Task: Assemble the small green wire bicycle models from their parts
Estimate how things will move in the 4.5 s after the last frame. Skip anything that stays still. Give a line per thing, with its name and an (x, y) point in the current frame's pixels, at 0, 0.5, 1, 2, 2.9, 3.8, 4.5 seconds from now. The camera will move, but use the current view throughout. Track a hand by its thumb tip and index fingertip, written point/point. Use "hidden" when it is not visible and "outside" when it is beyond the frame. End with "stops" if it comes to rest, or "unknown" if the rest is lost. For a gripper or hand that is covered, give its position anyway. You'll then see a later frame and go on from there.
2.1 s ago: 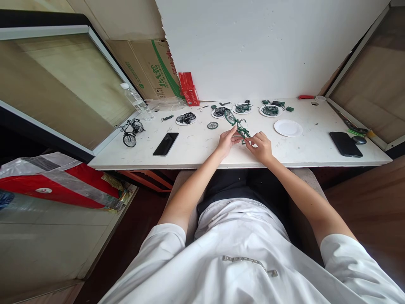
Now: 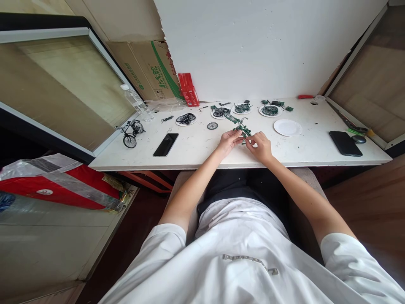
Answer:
left hand: (242, 131)/(241, 133) (246, 133)/(242, 134) (248, 136)/(243, 133) (244, 132)/(243, 131) (248, 138)/(245, 132) (248, 137)/(244, 132) (245, 132)/(242, 130)

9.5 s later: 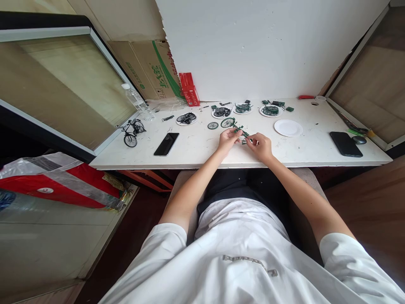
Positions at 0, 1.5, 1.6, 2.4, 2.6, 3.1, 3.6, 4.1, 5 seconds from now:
partly assembled green bicycle model: (238, 129) (236, 132) (236, 132) (233, 135) (232, 137) (233, 138) stops
small green spoked bicycle wheel: (213, 126) (215, 133) (216, 133) (204, 112) (213, 114) (218, 129) (218, 123) (222, 124) (226, 131)
left hand: (243, 130)/(239, 131) (220, 135)/(218, 132) (219, 135)/(217, 133) (205, 113)/(204, 111) (215, 115)/(213, 114) (220, 127)/(218, 128) (220, 121)/(218, 123) (225, 122)/(222, 125) (227, 126)/(226, 131)
right hand: (246, 138)/(247, 140) (246, 140)/(246, 142) (246, 140)/(246, 142) (244, 142)/(244, 145) (243, 143)/(243, 145) (241, 145)/(242, 147) (241, 146)/(241, 147) (242, 145)/(241, 146) (243, 141)/(245, 144)

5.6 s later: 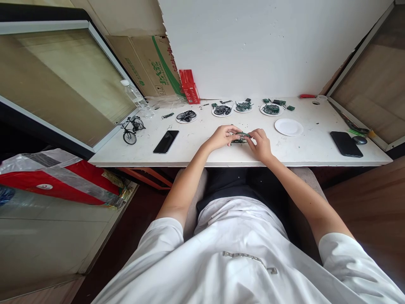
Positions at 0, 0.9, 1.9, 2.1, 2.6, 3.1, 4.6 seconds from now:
left hand: (242, 137)/(241, 135) (233, 137)/(237, 137) (234, 135)/(239, 136) (233, 135)/(239, 137) (233, 136)/(240, 137) (233, 136)/(241, 138) (235, 141)/(239, 133)

